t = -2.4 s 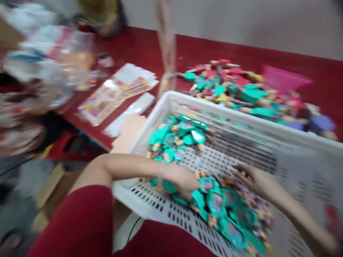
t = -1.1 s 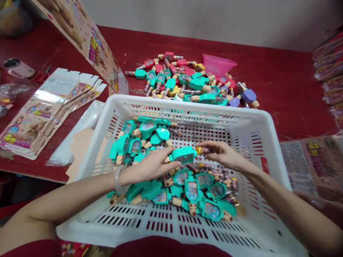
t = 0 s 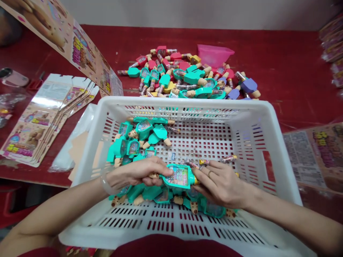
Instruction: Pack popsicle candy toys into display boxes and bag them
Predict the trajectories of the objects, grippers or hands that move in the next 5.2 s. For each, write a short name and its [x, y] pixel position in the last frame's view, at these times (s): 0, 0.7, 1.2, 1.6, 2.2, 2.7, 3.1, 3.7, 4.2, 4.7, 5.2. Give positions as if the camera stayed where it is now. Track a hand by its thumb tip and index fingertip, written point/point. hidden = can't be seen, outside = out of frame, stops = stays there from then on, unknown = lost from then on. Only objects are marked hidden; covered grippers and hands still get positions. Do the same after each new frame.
teal popsicle toy: [178, 176] [179, 197] [178, 182] [175, 158] [203, 111] hidden hidden hidden hidden hidden hidden
clear candy tube with yellow cap: [197, 179] [201, 206] [200, 186] [198, 157] [224, 128] hidden hidden hidden hidden hidden hidden
teal popsicle toy: [160, 131] [160, 131] [160, 131] [160, 131] [160, 131] [160, 131] [160, 136] [180, 151] [177, 156] [175, 161] [178, 164]
clear candy tube with yellow cap: hidden hidden hidden hidden hidden hidden [200, 159] [199, 152] [195, 154] [194, 159] [197, 164]
left hand: [176, 174]/[159, 174] [177, 190]/[163, 192] [178, 183]/[168, 185] [174, 165]/[170, 158] [159, 137]/[157, 123] [155, 146]/[169, 140] [167, 141]/[164, 137] [170, 150]/[168, 144] [175, 156]/[163, 162] [171, 154]/[159, 165] [169, 168]/[173, 159]
right hand: [194, 185]/[191, 173] [200, 210]/[193, 194] [192, 189]/[196, 191] [193, 165]/[192, 157] [226, 126]/[218, 130] [213, 148]/[211, 147] [204, 162]/[203, 161] [198, 157]/[198, 155] [193, 156]/[190, 149] [198, 161]/[192, 158] [192, 168]/[190, 167]

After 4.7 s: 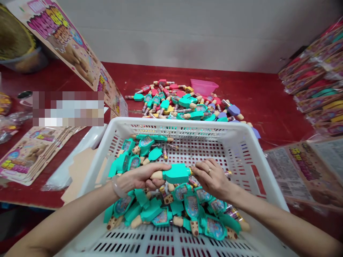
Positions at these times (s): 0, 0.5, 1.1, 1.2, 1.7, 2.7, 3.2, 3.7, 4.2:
teal popsicle toy: [176, 173] [178, 178] [177, 181] [177, 181] [177, 184] [181, 188] [187, 118] hidden hidden
clear candy tube with yellow cap: [192, 171] [195, 177] [196, 179] [196, 181] [196, 183] [195, 189] [208, 128] hidden hidden
teal popsicle toy: [181, 192] [181, 192] [181, 192] [181, 192] [181, 192] [181, 192] [181, 192] [180, 193] [177, 173]
left hand: [172, 167]/[161, 178] [170, 182]/[173, 173] [178, 186]/[169, 185] [177, 186]/[167, 187] [177, 190]/[169, 191] [172, 192]/[177, 182] [169, 152]/[170, 154] [171, 212]/[181, 200] [171, 175]/[172, 168]
right hand: [196, 174]/[190, 171] [191, 180]/[189, 181] [192, 184]/[188, 177] [192, 186]/[188, 178] [194, 189]/[189, 181] [190, 199]/[197, 197] [214, 141]/[213, 126] [192, 181]/[187, 178] [194, 168]/[191, 162]

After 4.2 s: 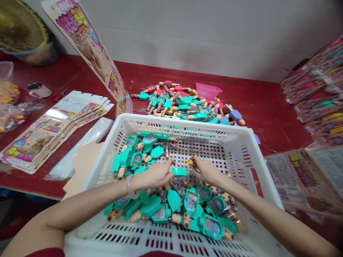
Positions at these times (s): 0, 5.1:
left hand: [172, 173]/[174, 166] [183, 188]/[173, 189]
right hand: [194, 168]/[192, 162] [198, 181]/[197, 181]

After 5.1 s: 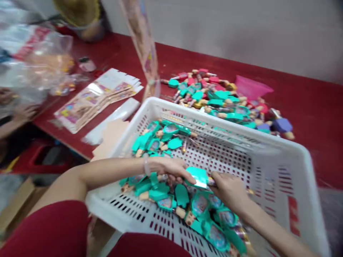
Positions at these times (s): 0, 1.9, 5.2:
white plastic basket: [209, 186] outside hidden
cardboard display box: [144, 43] hidden [143, 61]
left hand: [200, 188]/[187, 184] outside [160, 104]/[157, 105]

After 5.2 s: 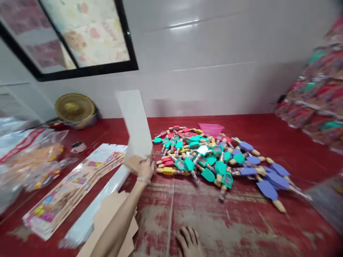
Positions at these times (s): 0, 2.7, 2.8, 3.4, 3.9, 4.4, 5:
cardboard display box: [137, 136] [177, 157] [177, 157] [181, 158] [185, 155] [184, 156] [180, 158]
teal popsicle toy: hidden [166, 178] [166, 178] [168, 180] [170, 182] [170, 185] [156, 200]
teal popsicle toy: hidden hidden [208, 175] [220, 181] [181, 195] [174, 190] [167, 185]
left hand: [153, 161]/[151, 162] [161, 191]/[151, 184] [160, 180]/[151, 173] [163, 172]/[164, 179] [167, 174]/[168, 179] [167, 174]/[168, 178] [166, 177]/[165, 182]

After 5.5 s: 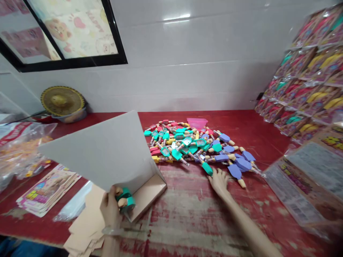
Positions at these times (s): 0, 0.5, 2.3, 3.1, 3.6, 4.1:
cardboard display box: [118, 166] [142, 149] [40, 177] [119, 149] [142, 141] [143, 137]
teal popsicle toy: [124, 194] [137, 183] [81, 210] hidden hidden hidden
teal popsicle toy: [128, 203] [142, 189] [88, 218] hidden hidden hidden
teal popsicle toy: [207, 168] [157, 200] [87, 215] [124, 184] [136, 173] [136, 172]
yellow popsicle toy: [156, 159] hidden [157, 169] [203, 215] stops
yellow popsicle toy: hidden hidden hidden [170, 162] [174, 162] [148, 163]
left hand: [116, 186]/[118, 191] [136, 172]/[131, 176] [69, 202]/[68, 213] unknown
right hand: [209, 172]/[212, 169] [170, 203]/[166, 194] [150, 172]/[151, 159] [171, 167]/[172, 159] [177, 167]/[177, 159] [150, 166]/[150, 163]

